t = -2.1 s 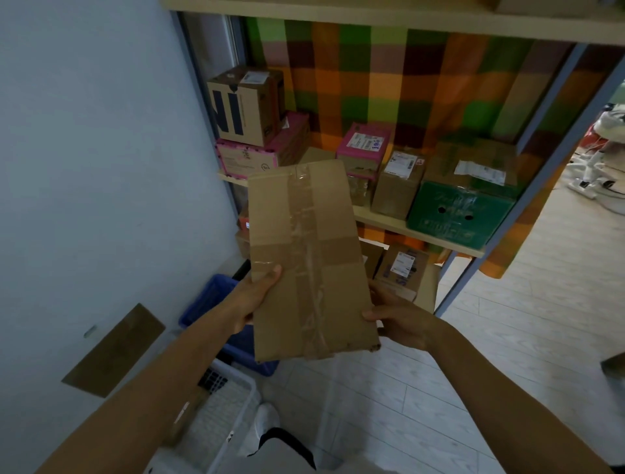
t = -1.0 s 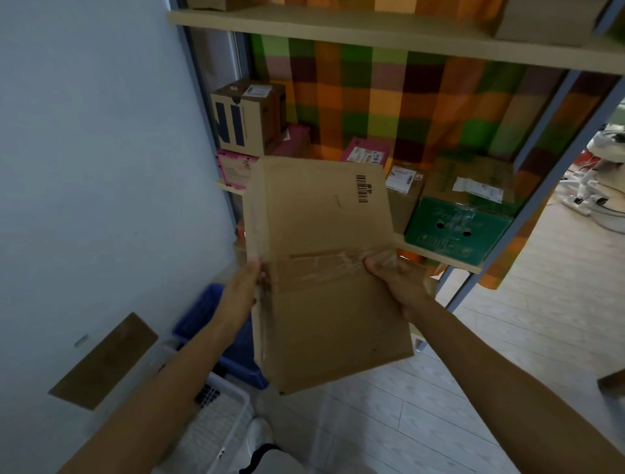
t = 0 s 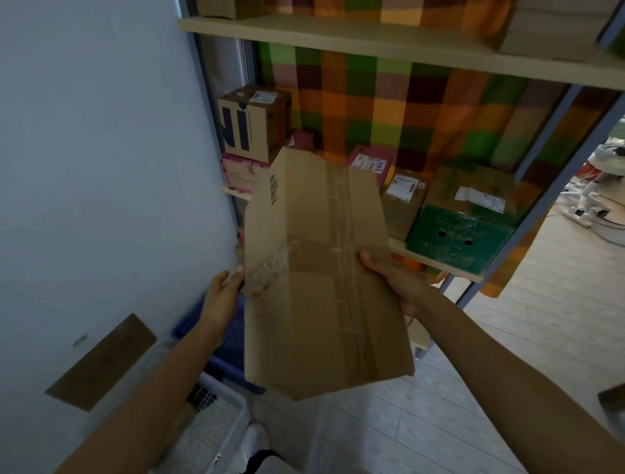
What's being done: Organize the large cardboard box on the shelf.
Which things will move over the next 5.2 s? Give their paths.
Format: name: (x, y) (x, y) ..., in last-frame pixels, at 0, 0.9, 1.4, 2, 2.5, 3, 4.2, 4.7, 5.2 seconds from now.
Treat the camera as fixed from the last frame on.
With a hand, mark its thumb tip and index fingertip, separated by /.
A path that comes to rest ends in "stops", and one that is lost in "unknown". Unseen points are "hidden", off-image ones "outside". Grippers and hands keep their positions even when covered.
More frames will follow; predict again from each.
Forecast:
large taped cardboard box labeled 0947: (322, 274) (295, 273) (315, 275) (307, 253) (312, 253) (301, 229) outside outside outside
left hand: (244, 261)/(240, 267) (215, 261)/(246, 273) (245, 260)/(264, 272) (196, 221)/(239, 233) (261, 254)/(254, 235) (262, 211)/(241, 204) outside outside outside
right hand: (359, 255)/(354, 257) (365, 253)/(354, 260) (351, 255)/(356, 257) (396, 213)/(354, 228) (364, 217)/(359, 219) (334, 228)/(341, 197) outside outside outside

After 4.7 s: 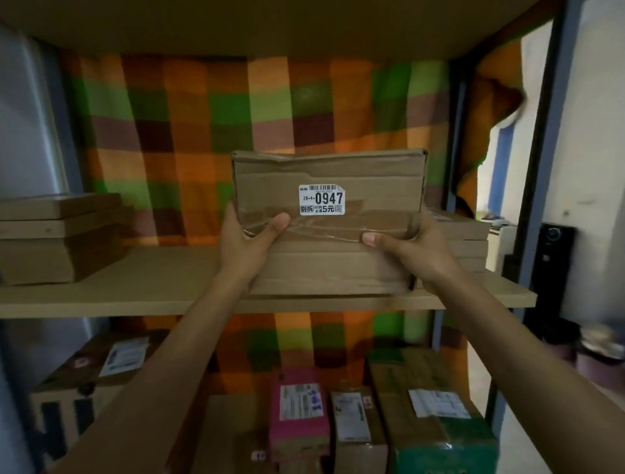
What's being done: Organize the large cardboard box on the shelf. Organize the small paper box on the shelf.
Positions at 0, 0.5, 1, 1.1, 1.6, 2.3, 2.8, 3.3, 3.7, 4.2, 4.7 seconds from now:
large taped cardboard box labeled 0947: (329, 223) (343, 234) (346, 233) (343, 232) (329, 232) stops
small flat brown box with shipping label: (57, 205) (57, 205) (57, 205) (57, 205) (57, 205) (57, 205) (57, 205) (57, 205) (47, 202) (120, 200) (162, 396)
left hand: (290, 216)/(256, 191) (291, 231)/(266, 213) (287, 229)/(244, 217) (266, 225)/(242, 220) (65, 294)/(102, 277) outside outside outside outside (42, 209)/(55, 214) (143, 424)/(134, 400)
right hand: (365, 240)/(385, 205) (356, 252)/(371, 227) (353, 248)/(397, 212) (347, 236)/(397, 202) (228, 297)/(272, 242) (63, 254)/(100, 239) (103, 174)/(109, 196) (80, 175)/(97, 193) (70, 188)/(88, 192) (144, 234)/(166, 200) (217, 439)/(235, 377)

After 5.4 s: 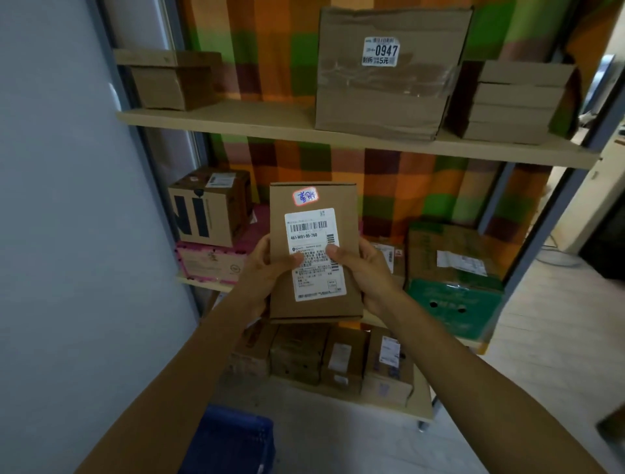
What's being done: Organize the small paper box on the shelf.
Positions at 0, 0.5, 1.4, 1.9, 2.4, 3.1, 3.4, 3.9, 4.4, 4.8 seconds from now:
small flat brown box with shipping label: (314, 252) (306, 254) (327, 252) (311, 256) (314, 277) (312, 281) (313, 282) (316, 278) (304, 276) (317, 289)
left hand: (305, 261)/(289, 237) (329, 258)/(294, 223) (331, 258)/(330, 236) (303, 266)/(290, 243) (303, 289)/(292, 268) (330, 297)/(313, 269) (327, 305)/(318, 276) (324, 293)/(318, 262) (299, 290)/(282, 268) (311, 306)/(299, 284)
right hand: (326, 252)/(332, 237) (334, 224)/(315, 228) (320, 225)/(325, 227) (342, 227)/(347, 230) (329, 257)/(331, 244) (313, 241)/(317, 247) (313, 244)/(309, 241) (315, 247)/(312, 241) (333, 237)/(338, 237) (332, 253)/(331, 248)

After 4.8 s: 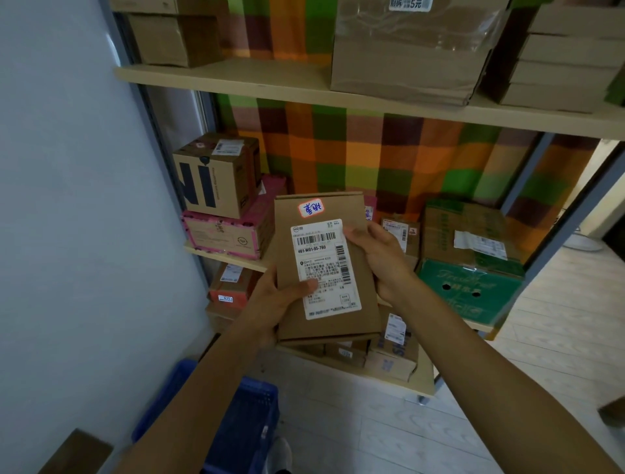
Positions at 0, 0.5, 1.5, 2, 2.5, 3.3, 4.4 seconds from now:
small flat brown box with shipping label: (325, 268) (314, 273) (327, 267) (342, 284) (340, 288) (369, 271) (379, 304)
left hand: (318, 286)/(306, 263) (278, 210)/(275, 219) (310, 267)/(304, 251) (325, 265)/(314, 245) (314, 244)/(293, 231) (345, 282)/(350, 264) (365, 287)/(363, 264)
right hand: (343, 231)/(342, 225) (330, 255)/(334, 233) (393, 226)/(346, 238) (345, 278)/(358, 250) (384, 253)/(376, 240) (418, 256)/(405, 249) (436, 245)/(413, 252)

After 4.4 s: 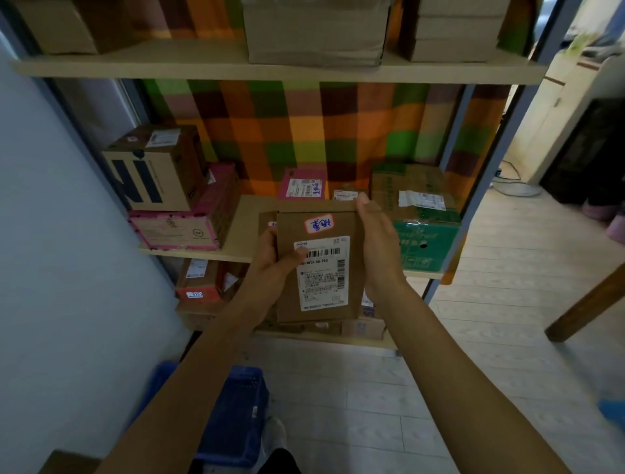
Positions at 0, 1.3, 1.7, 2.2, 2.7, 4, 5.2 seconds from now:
small flat brown box with shipping label: (319, 262) (297, 228) (292, 221) (291, 193) (308, 192) (329, 189) outside
left hand: (304, 249)/(299, 228) (275, 221)/(270, 206) (250, 189)/(266, 191) (239, 169)/(268, 180) (279, 187)/(282, 178) (308, 203)/(295, 171) outside
right hand: (360, 198)/(346, 210) (319, 196)/(305, 203) (308, 222)/(311, 201) (321, 210)/(329, 189) (330, 214)/(329, 163) (347, 195)/(356, 170) outside

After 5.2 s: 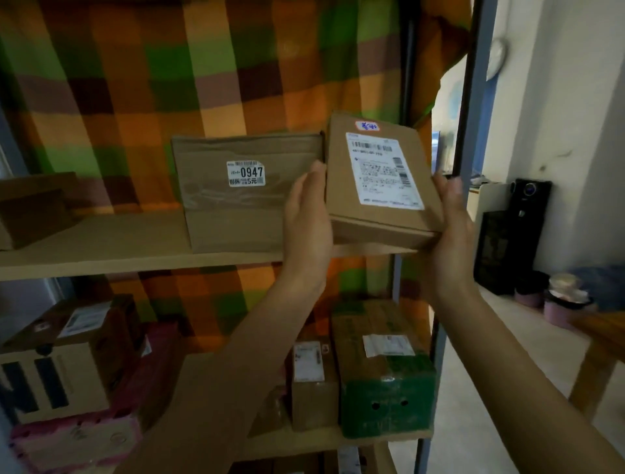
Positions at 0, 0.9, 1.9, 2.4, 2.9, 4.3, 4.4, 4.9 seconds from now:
small flat brown box with shipping label: (381, 181) (379, 144) (372, 153) (384, 143) hidden hidden hidden hidden
flat brown box with printed lettering and shipping label: (31, 186) (31, 186) (31, 186) (31, 186) (31, 186) (16, 192) (16, 193) (22, 240)
left hand: (322, 166)/(336, 167) (383, 150)/(344, 133) (380, 155)/(331, 131) (360, 156)/(332, 126) (100, 241)/(47, 220) outside outside outside
right hand: (448, 171)/(420, 171) (424, 113)/(399, 131) (408, 126)/(403, 128) (392, 126)/(402, 96) (99, 247)/(109, 202) outside/(22, 182) outside/(17, 180) (26, 249)/(44, 223)

